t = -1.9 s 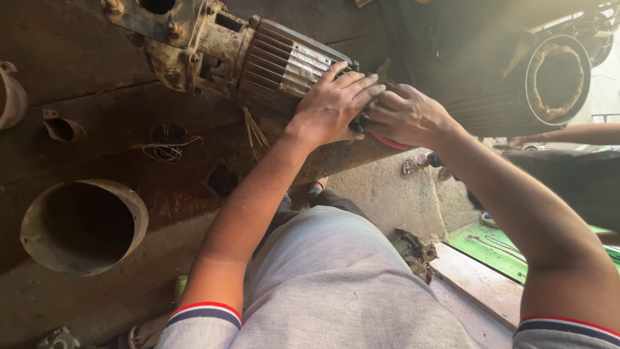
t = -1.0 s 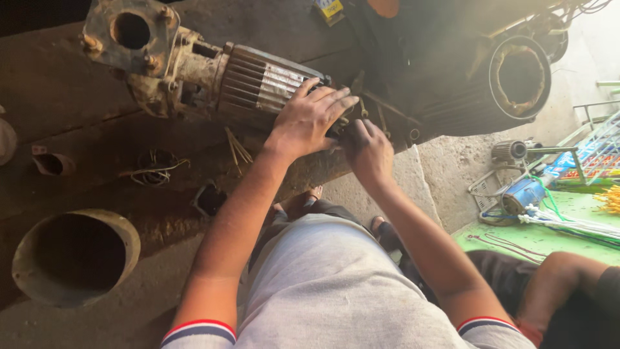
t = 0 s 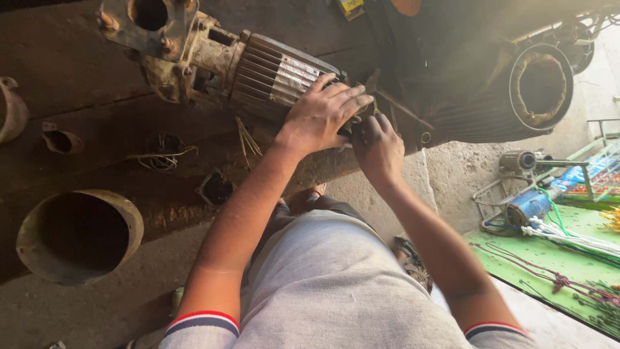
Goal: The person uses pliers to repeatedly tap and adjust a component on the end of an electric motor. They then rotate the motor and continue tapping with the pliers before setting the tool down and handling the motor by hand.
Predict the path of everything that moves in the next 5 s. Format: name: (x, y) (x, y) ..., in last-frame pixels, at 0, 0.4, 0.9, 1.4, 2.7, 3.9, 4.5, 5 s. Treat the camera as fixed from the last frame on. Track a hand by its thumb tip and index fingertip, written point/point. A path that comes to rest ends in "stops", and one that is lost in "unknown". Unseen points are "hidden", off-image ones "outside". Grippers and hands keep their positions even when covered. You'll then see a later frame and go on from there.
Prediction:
red-handled pliers: (377, 144) (381, 143) (388, 142) (361, 137) (432, 160) (423, 161) (395, 145) (384, 122)
small metal pin: hidden hidden (370, 153) (386, 154) (422, 156) (403, 147) (399, 150) (386, 139)
motor cooling fan: (356, 114) (355, 117) (343, 110) stops
left hand: (347, 143)/(371, 95) (346, 144)/(364, 102) (373, 154)/(374, 146) (390, 162)/(383, 156) (421, 165)/(418, 156) (391, 165)/(402, 145) (398, 161)/(396, 151) (387, 151)/(391, 144)
right hand: (354, 129)/(359, 128) (359, 135)/(360, 127) (379, 156)/(369, 149) (362, 156)/(365, 141) (430, 173)/(437, 166) (425, 178)/(431, 168) (397, 156)/(401, 139) (386, 167)/(401, 162)

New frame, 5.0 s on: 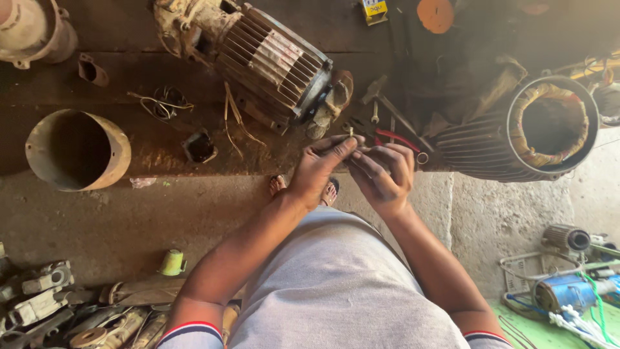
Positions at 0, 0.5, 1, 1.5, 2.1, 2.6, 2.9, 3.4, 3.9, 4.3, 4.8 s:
small metal pin: (352, 134) (345, 136) (341, 133) (336, 129) (337, 115) (336, 115) (333, 110) hidden hidden hidden hidden
motor cooling fan: (330, 106) (330, 106) (330, 106) (330, 106) (343, 100) (345, 100) (344, 100) (339, 102) (343, 101) (339, 101) (335, 104)
left hand: (350, 146)/(358, 141) (338, 144)/(350, 144) (339, 139)/(352, 144) (315, 134)/(334, 88) (320, 128)/(342, 91) (318, 128)/(340, 94) (318, 124)/(339, 95) (324, 115)/(320, 117) (330, 114)/(323, 117) (332, 117)/(325, 119) (318, 121)/(329, 93)
right hand: (348, 163)/(356, 157) (331, 160)/(330, 164) (336, 148)/(340, 150) (340, 141)/(341, 137) (338, 126)/(340, 123) (336, 126)/(336, 120) (331, 124)/(333, 115) (336, 129)/(340, 112) (355, 131)/(361, 125) (374, 159)/(388, 138) (387, 156)/(395, 142)

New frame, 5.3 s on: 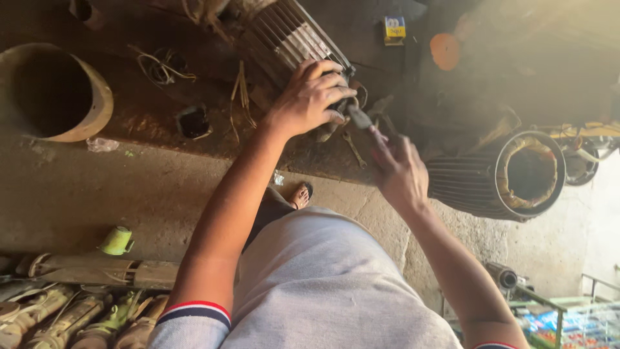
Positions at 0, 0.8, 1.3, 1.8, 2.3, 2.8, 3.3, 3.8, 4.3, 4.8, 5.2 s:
red-handled pliers: (373, 131) (370, 137) (373, 145) (382, 180) (374, 165) (366, 150) (358, 154) (351, 155) (359, 153) (360, 155) (355, 155)
motor cooling fan: (343, 108) (346, 107) (345, 108) (342, 116) (342, 116) (339, 117) stops
left hand: (344, 123)/(356, 91) (343, 123)/(356, 91) (344, 123)/(358, 89) (327, 145)/(326, 132) (331, 157)/(322, 151) (352, 105)/(350, 96) stops
right hand: (379, 151)/(379, 122) (379, 160)/(376, 130) (379, 170)/(379, 140) (381, 194)/(396, 174) (371, 185)/(374, 173) (369, 172)/(376, 159) (356, 171)/(363, 165) (367, 162)/(348, 159) (361, 171)/(367, 166) (358, 173)/(365, 167) (354, 168)/(359, 161)

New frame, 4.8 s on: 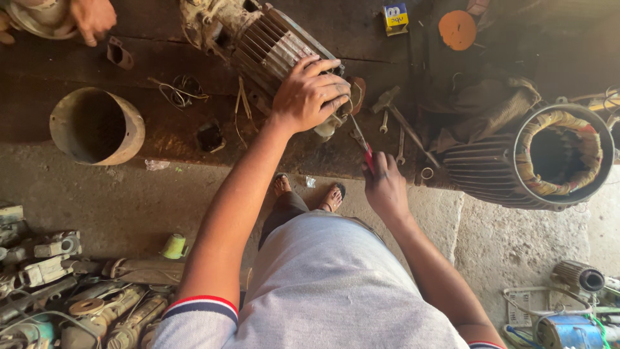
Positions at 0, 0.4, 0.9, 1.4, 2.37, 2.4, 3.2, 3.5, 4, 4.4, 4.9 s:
red-handled pliers: (366, 148) (363, 148) (372, 155) (366, 145) (373, 158) (374, 156) (378, 142) (391, 140) (365, 140) (373, 136) (393, 132)
left hand: (346, 98)/(345, 90) (345, 98)/(345, 91) (344, 99)/(342, 92) (346, 100)/(340, 97) (349, 97)/(343, 88) (350, 95)/(343, 88) (350, 91)/(340, 84) (349, 98)/(335, 87) (347, 96)/(335, 84) (346, 94)/(340, 82) (309, 167)/(298, 163)
right hand: (364, 166)/(372, 159) (363, 162)/(368, 154) (379, 169)/(373, 154) (376, 155)/(366, 153) (376, 178)/(384, 162) (376, 180)/(385, 161) (384, 168)/(384, 132) (379, 163)/(394, 126) (372, 171)/(375, 133) (373, 165)/(381, 132) (379, 147)/(397, 114)

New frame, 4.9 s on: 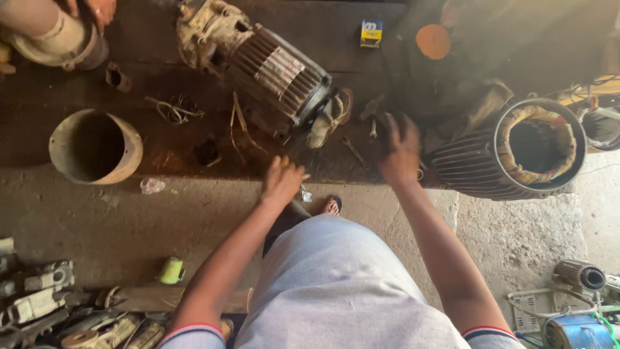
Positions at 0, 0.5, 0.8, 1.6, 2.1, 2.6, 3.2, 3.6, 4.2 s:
red-handled pliers: (388, 139) (407, 136) stops
round metal fan cover: (96, 147) (96, 147) (96, 147) (96, 147) (84, 148) (116, 149) (145, 132) (355, 154) (374, 156)
motor cooling fan: (329, 118) (325, 122) (314, 109) (327, 107) (332, 112) stops
left hand: (307, 175)/(297, 172) (254, 206)/(252, 198) (226, 203)/(225, 195) (219, 168)/(221, 160) (129, 152)/(119, 143) (119, 181)/(109, 178) (120, 178)/(113, 174) (287, 159)/(297, 143) (338, 169)/(342, 171)
right hand: (373, 152)/(387, 120) (313, 153)/(326, 111) (333, 142)/(351, 96) (332, 131)/(347, 99) (352, 135)/(351, 134) (336, 174)/(338, 173) (295, 174)/(301, 163) (373, 160)/(378, 119) (416, 131)/(391, 125)

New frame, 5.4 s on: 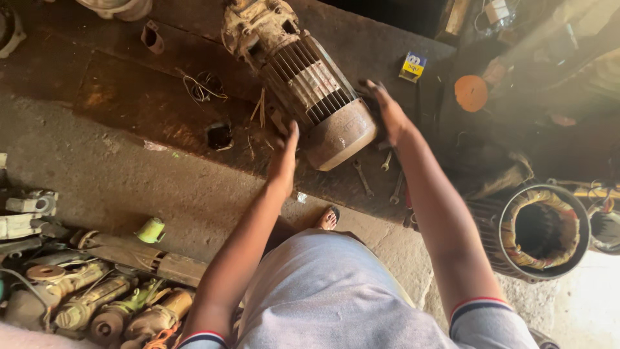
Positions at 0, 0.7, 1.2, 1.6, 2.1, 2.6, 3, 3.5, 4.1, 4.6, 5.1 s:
finned electric pump motor: (296, 75) (295, 72) (301, 84) (272, 76) (282, 80) (291, 85) stops
round metal fan cover: (340, 137) (331, 135) (322, 156) (281, 147) (303, 163) (307, 160) (306, 160) (308, 161) (306, 158) (306, 159) (308, 153)
left hand: (294, 126)/(280, 136) (308, 97)/(266, 95) (301, 110)/(277, 103) (253, 118)/(257, 111) (267, 150)/(264, 147) (268, 147)/(267, 146) (267, 147)/(267, 145) (268, 150)/(268, 144) (266, 147)/(269, 141) (268, 145)/(270, 141) (264, 149)/(267, 148)
right hand: (376, 86)/(369, 85) (342, 78)/(337, 94) (349, 108)/(360, 116) (344, 123)/(338, 119) (342, 145)/(324, 144) (344, 140)/(317, 144) (344, 141)/(321, 143) (347, 144)/(323, 145) (345, 141)/(323, 142) (345, 139)/(323, 140) (352, 138)/(328, 144)

